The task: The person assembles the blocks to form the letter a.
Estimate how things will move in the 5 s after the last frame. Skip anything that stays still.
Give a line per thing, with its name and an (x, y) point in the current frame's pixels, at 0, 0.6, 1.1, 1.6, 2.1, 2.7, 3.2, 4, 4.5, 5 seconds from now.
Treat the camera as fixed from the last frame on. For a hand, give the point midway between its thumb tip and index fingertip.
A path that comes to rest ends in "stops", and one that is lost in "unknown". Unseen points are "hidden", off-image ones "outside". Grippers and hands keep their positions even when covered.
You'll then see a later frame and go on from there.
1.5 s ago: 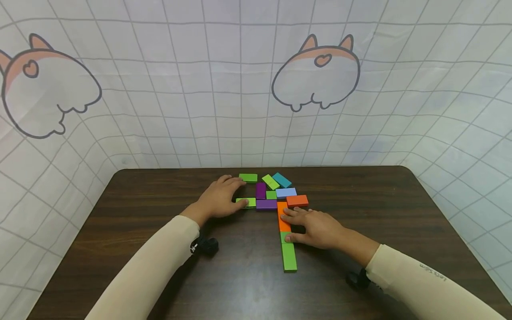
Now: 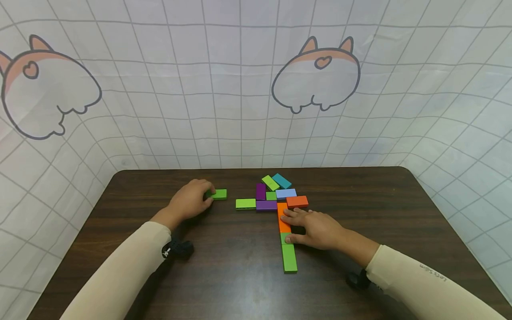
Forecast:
green block: (218, 194) (226, 198) (241, 213) (252, 226) (260, 233) (268, 238) stops
left hand: (215, 195) (223, 200) (238, 214) (248, 226) (256, 232) (263, 237) (265, 239) (261, 216) (258, 200) (259, 199)

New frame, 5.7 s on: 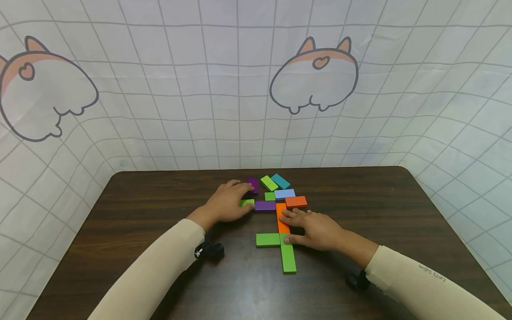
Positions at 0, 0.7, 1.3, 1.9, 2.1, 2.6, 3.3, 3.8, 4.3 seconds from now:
magenta-purple block: (253, 185) (234, 184) (223, 185) (219, 194) (218, 195) (219, 197) (233, 218) (241, 233) (244, 239)
left hand: (253, 195) (239, 192) (229, 192) (219, 194) (218, 195) (220, 197) (234, 218) (242, 232) (244, 238)

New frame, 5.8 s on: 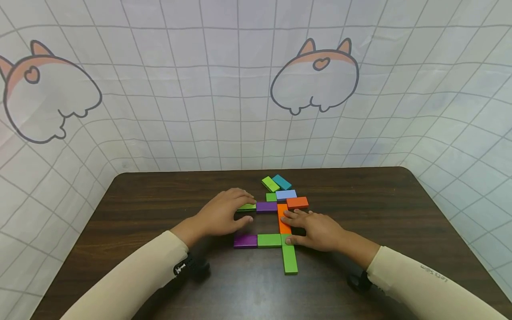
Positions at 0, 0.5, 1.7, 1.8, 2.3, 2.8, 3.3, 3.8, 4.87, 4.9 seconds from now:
lime green block: (270, 184) (270, 184) (268, 184) (265, 183) (247, 182) (233, 185) (223, 189) (220, 195) (224, 224) (224, 226)
left hand: (254, 210) (261, 201) (271, 195) (268, 194) (251, 190) (237, 190) (229, 192) (223, 196) (227, 225) (227, 226)

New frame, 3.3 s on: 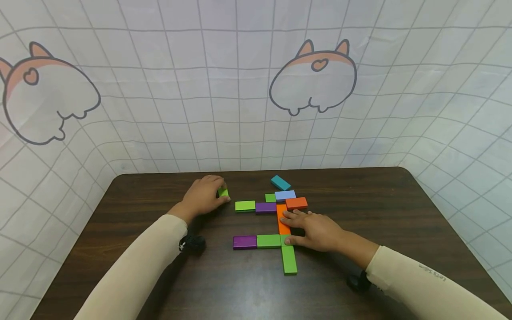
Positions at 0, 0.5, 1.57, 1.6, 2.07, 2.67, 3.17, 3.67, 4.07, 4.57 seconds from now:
lime green block: (222, 190) (219, 196) (224, 226) (224, 227) (226, 239) (227, 250) stops
left hand: (228, 193) (223, 197) (227, 226) (227, 227) (228, 239) (229, 249) (230, 251) (234, 231) (243, 210) (260, 196)

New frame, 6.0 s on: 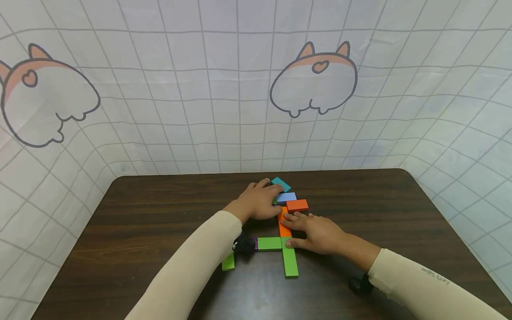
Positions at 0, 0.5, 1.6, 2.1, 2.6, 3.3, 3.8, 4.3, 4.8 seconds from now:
teal block: (281, 184) (263, 181) (230, 187) (227, 189) (221, 194) (227, 213) (230, 232) (231, 251) (236, 268)
left hand: (281, 195) (265, 188) (229, 191) (230, 188) (223, 193) (227, 215) (230, 235) (231, 254) (236, 269)

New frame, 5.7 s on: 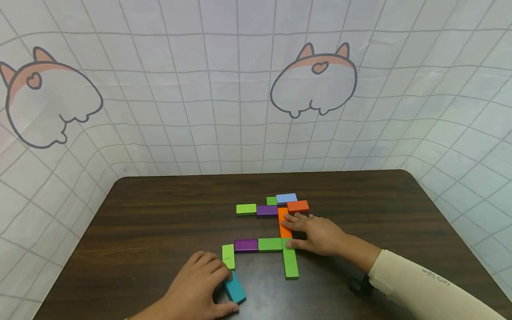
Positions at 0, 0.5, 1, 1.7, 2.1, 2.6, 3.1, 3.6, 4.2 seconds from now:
left hand: (235, 289) (231, 285) (233, 281) (230, 280) (229, 280) (230, 280) (230, 281) (230, 281) (230, 286)

